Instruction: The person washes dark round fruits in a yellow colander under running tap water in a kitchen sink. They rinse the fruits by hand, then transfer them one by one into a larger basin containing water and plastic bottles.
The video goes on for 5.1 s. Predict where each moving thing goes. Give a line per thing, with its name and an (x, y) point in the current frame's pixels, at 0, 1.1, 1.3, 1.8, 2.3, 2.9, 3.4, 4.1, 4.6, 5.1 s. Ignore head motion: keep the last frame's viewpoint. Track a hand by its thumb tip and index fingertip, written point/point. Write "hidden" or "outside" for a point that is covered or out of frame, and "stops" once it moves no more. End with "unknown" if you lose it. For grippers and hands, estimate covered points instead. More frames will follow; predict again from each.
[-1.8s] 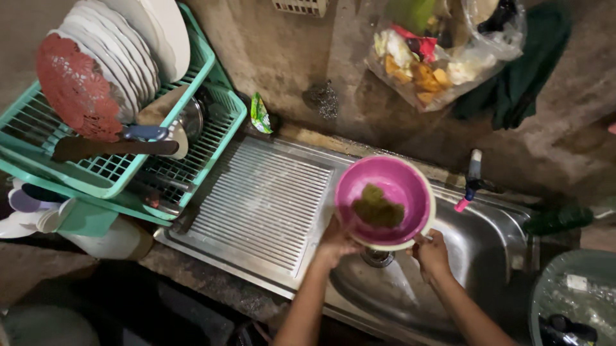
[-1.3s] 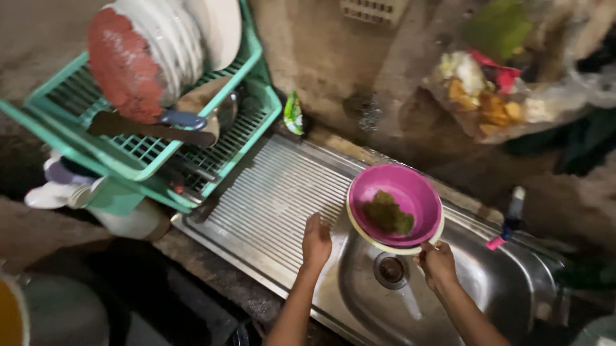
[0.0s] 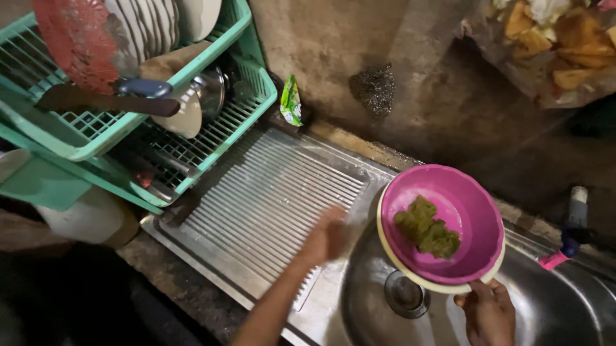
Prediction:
pink plastic bowl: (442, 224) (401, 217) (371, 207) (353, 205) stops
pale yellow colander: (440, 235) (407, 226) (372, 215) (356, 211) stops
dark tap handle: (589, 236) (589, 236) (589, 236) outside (610, 276) outside outside stops
left hand: (346, 236)/(346, 213) (320, 236)/(302, 214) (368, 294)/(351, 263) (526, 312)/(521, 298) (541, 274)/(555, 278) (579, 286)/(585, 292) (590, 336)/(597, 316) outside outside outside
right hand: (473, 279)/(474, 275) (439, 259)/(438, 260) (420, 254)/(420, 246) outside (599, 293)/(591, 285) outside outside outside outside outside

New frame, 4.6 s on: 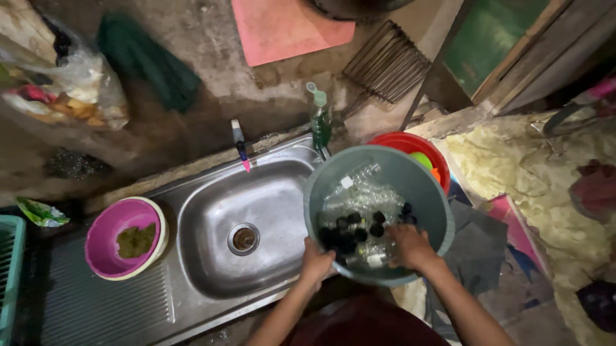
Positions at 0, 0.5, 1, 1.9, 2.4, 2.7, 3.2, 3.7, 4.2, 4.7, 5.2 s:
clear plastic bottle with white label: (359, 177) (359, 177) (359, 177) (359, 177) (360, 201) (361, 204) (362, 202) (381, 176) stops
clear plastic bottle: (364, 200) (364, 200) (358, 215) (353, 243) (353, 243) (357, 239) (370, 241) (377, 230) (369, 201) stops
clear ribbed plastic bottle: (375, 255) (411, 257) (411, 257) (411, 257) (411, 257) (411, 257) (411, 257) (411, 257) (411, 257) (411, 257) (416, 216)
left hand: (332, 252)/(320, 237) (330, 262)/(308, 233) (334, 261)/(311, 231) (337, 265)/(307, 237) (364, 270)/(368, 231) (354, 262)/(350, 223) (355, 274)/(351, 229) (355, 265)/(375, 240) (372, 266)/(384, 234) (347, 243)/(357, 220) (364, 244)/(368, 215)
right hand: (392, 265)/(385, 228) (389, 210)/(388, 210) (361, 238)/(371, 211) (348, 199)/(363, 181) (354, 197)/(348, 188) (382, 210)/(381, 193) (383, 196)/(383, 187) (352, 191)/(362, 178) (374, 209)/(384, 204) (401, 211)/(397, 211) (370, 255)/(375, 225)

